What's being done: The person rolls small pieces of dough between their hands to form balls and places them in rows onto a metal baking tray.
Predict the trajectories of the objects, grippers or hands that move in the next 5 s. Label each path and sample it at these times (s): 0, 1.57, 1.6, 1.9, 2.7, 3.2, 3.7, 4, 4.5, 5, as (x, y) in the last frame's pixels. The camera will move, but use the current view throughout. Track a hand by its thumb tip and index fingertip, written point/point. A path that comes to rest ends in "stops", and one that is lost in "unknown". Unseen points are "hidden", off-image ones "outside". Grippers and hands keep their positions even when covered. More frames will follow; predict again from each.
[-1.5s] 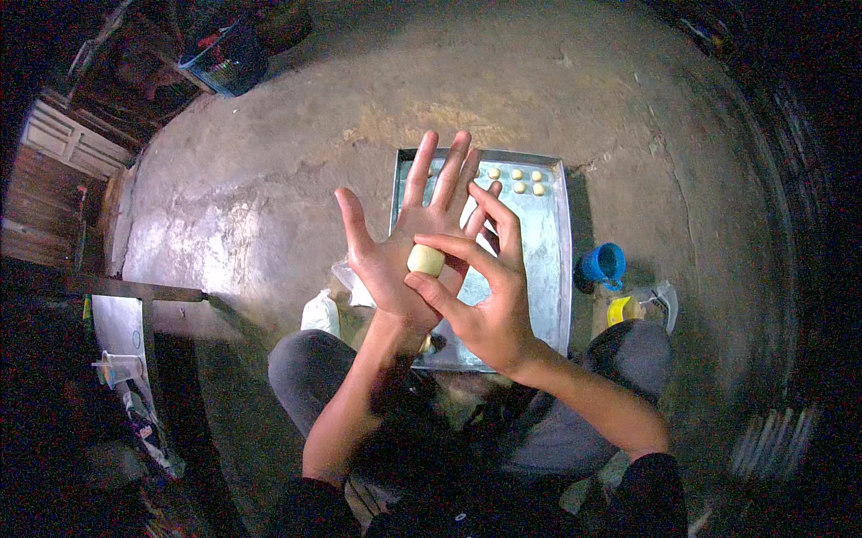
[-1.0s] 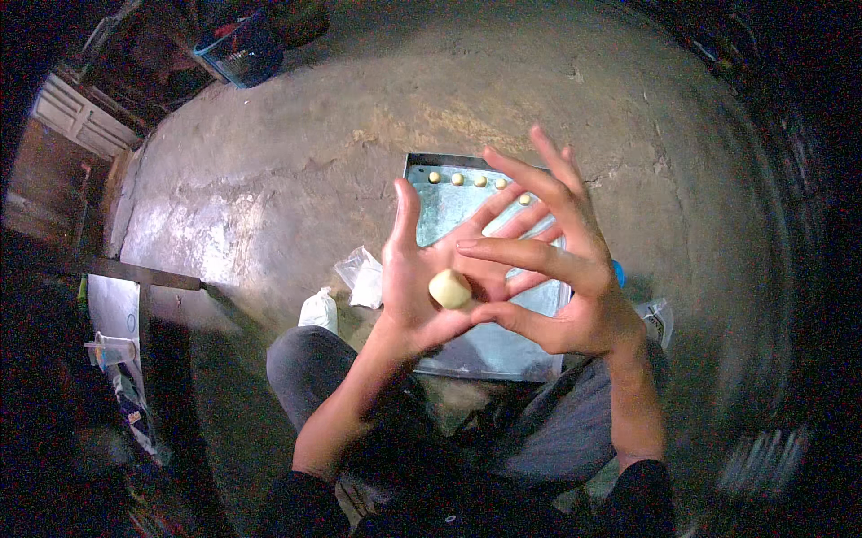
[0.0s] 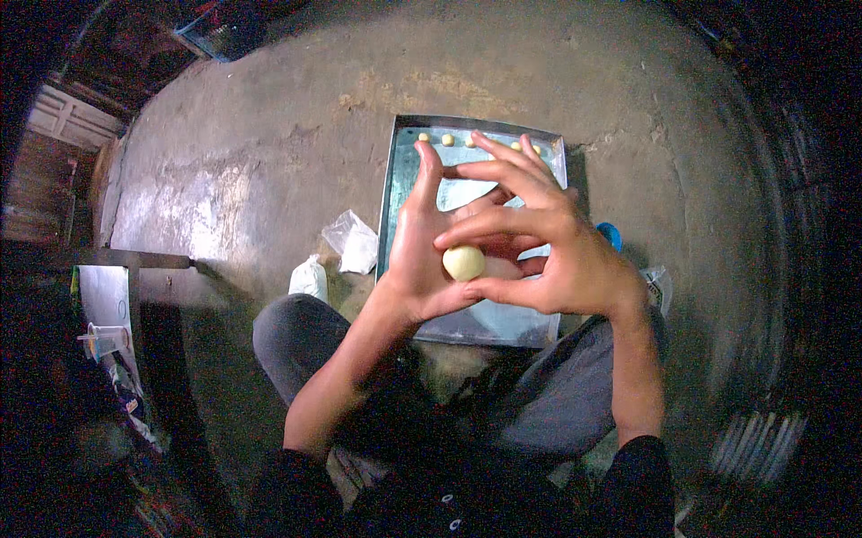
pale yellow dough ball: (463, 262) (463, 256) (463, 256) (460, 255) (423, 217) (423, 222) (428, 228) (426, 223) (421, 219) (427, 224)
left hand: (393, 144)/(529, 170) (389, 146)/(535, 172) (388, 146)/(535, 171) (381, 153)/(526, 170) (318, 146)/(446, 100) (314, 154)/(440, 101) (320, 150)/(449, 103) (322, 148)/(448, 106) (318, 143)/(441, 98) (327, 147)/(451, 102)
right hand: (477, 283)/(460, 244) (477, 281)/(461, 241) (477, 280)/(462, 239) (480, 278)/(465, 237) (440, 260)/(455, 182) (418, 253)/(431, 202) (418, 252)/(426, 206) (417, 251)/(429, 203) (426, 249)/(446, 202) (425, 247)/(442, 204)

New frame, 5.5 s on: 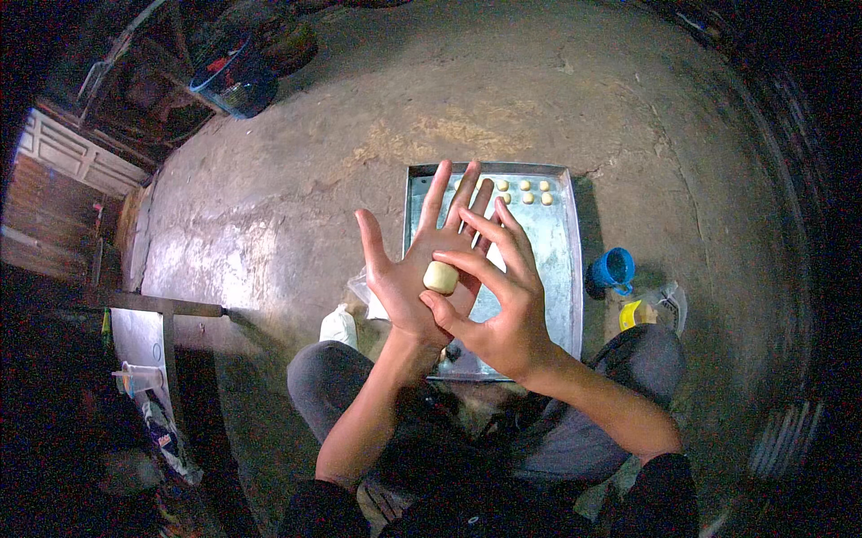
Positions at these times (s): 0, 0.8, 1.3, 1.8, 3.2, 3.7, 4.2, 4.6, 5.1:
pale yellow dough ball: (440, 277) (445, 290) (446, 290) (476, 315) (481, 314) (483, 313) (473, 303) (477, 308) (437, 279)
right hand: (437, 295)/(446, 257) (458, 290)/(453, 213) (476, 306)/(449, 257) (509, 326)/(485, 297) (499, 334)/(478, 305) (497, 337)/(473, 300) (495, 330)/(465, 290) (487, 329)/(468, 298) (429, 309)/(441, 254)

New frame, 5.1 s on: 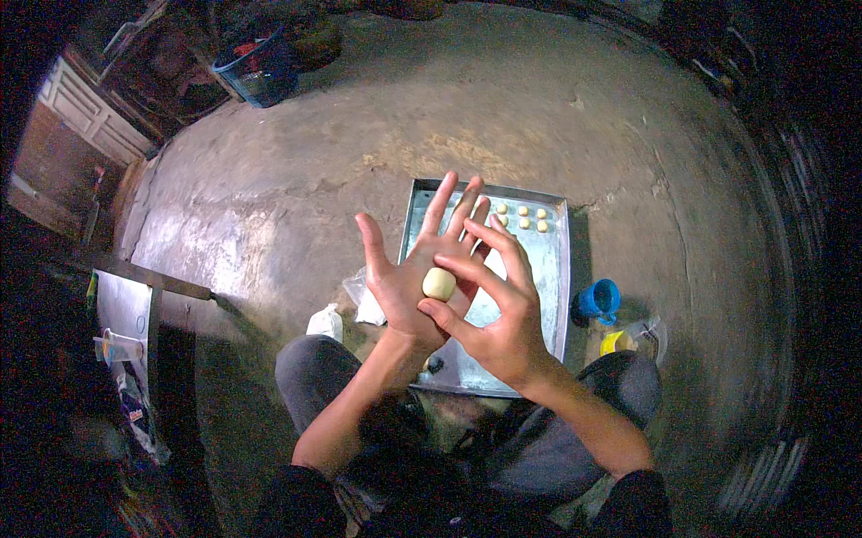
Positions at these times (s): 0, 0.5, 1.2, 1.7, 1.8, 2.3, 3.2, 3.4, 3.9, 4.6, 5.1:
pale yellow dough ball: (439, 284) (439, 287) (436, 289) (436, 290) (434, 286) (430, 286) (434, 288) (426, 290) stops
right hand: (428, 311)/(445, 261) (434, 308)/(444, 273) (429, 314)/(446, 272) (429, 314)/(445, 264) (430, 316)/(446, 256) (439, 362)/(442, 258) (430, 365)/(415, 303) (433, 383)/(410, 318) (438, 375)/(425, 296) (435, 369)/(427, 272) (438, 384)/(423, 297)

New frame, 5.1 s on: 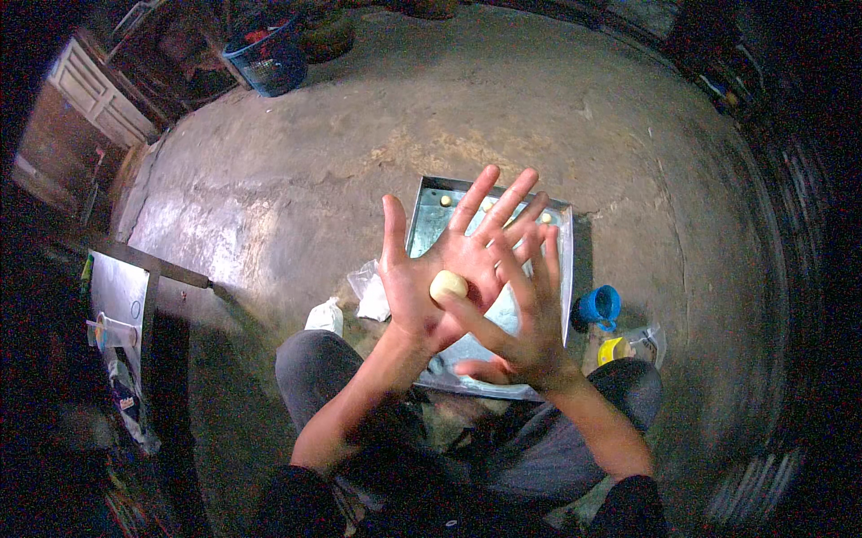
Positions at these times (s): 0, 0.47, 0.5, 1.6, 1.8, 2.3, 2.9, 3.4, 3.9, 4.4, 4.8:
left hand: (377, 195)/(497, 167) (393, 218)/(473, 181) (388, 213)/(473, 183) (375, 203)/(479, 183) (379, 200)/(491, 178) (381, 198)/(517, 179) (390, 192)/(524, 183) (376, 199)/(480, 172) (376, 197)/(491, 177) (381, 198)/(499, 182) unknown
right hand: (455, 380)/(444, 292) (442, 373)/(429, 302) (439, 366)/(427, 297) (443, 367)/(440, 277) (447, 382)/(440, 286) (471, 377)/(459, 273) (461, 370)/(453, 274) (448, 366)/(431, 286) (454, 377)/(430, 312) (461, 365)/(440, 291) (473, 363)/(460, 262)

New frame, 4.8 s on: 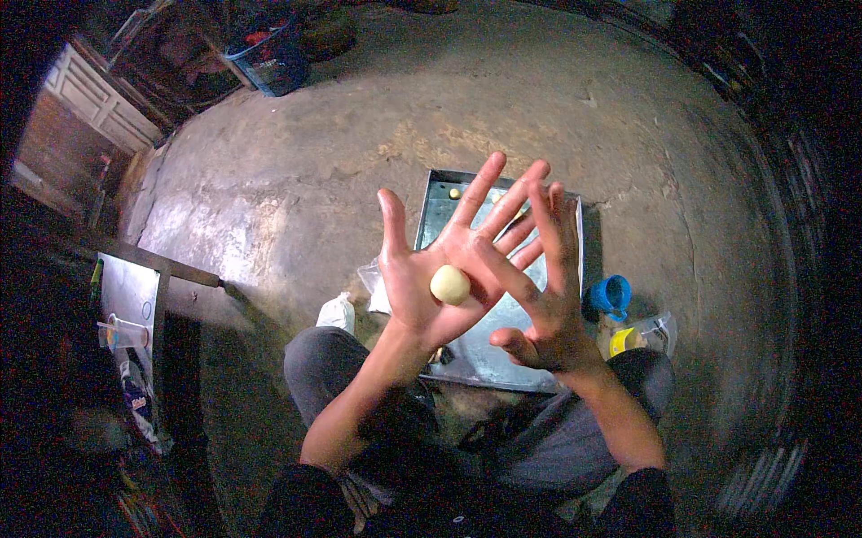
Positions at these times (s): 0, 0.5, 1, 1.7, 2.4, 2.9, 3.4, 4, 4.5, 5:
pale yellow dough ball: (454, 284) (455, 288) (454, 285) (459, 286) (453, 286) (445, 287) (465, 288) (483, 299) (491, 288) (487, 284)
right hand: (485, 351)/(470, 249) (468, 345)/(465, 249) (448, 331)/(451, 258) (459, 323)/(456, 262) (463, 340)/(457, 261) (467, 353)/(464, 258) (490, 305)/(477, 248) (499, 323)/(483, 278) (499, 308)/(508, 268) (513, 279)/(531, 238)

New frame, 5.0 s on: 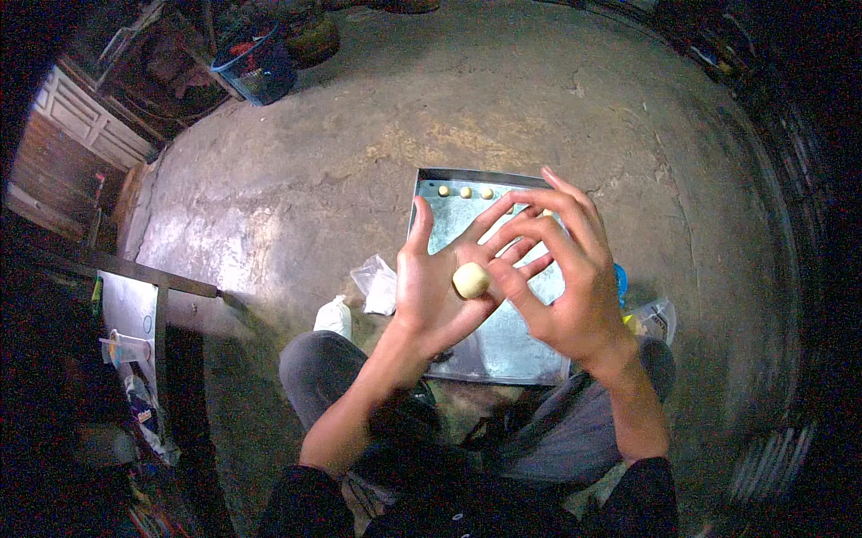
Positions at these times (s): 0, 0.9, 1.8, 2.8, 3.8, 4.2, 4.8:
pale yellow dough ball: (470, 280) (463, 285) (443, 274) (471, 288) (483, 287) (464, 274) (485, 285)
left hand: (414, 193)/(519, 201) (402, 201)/(518, 224) (379, 187)/(503, 187) (411, 191)/(518, 217) (418, 201)/(525, 225) (394, 203)/(506, 224) (414, 191)/(522, 220)
right hand: (493, 273)/(508, 231) (470, 308)/(464, 236) (449, 340)/(450, 231) (489, 314)/(471, 265) (486, 319)/(477, 266) (479, 307)/(471, 252) (487, 317)/(484, 269)

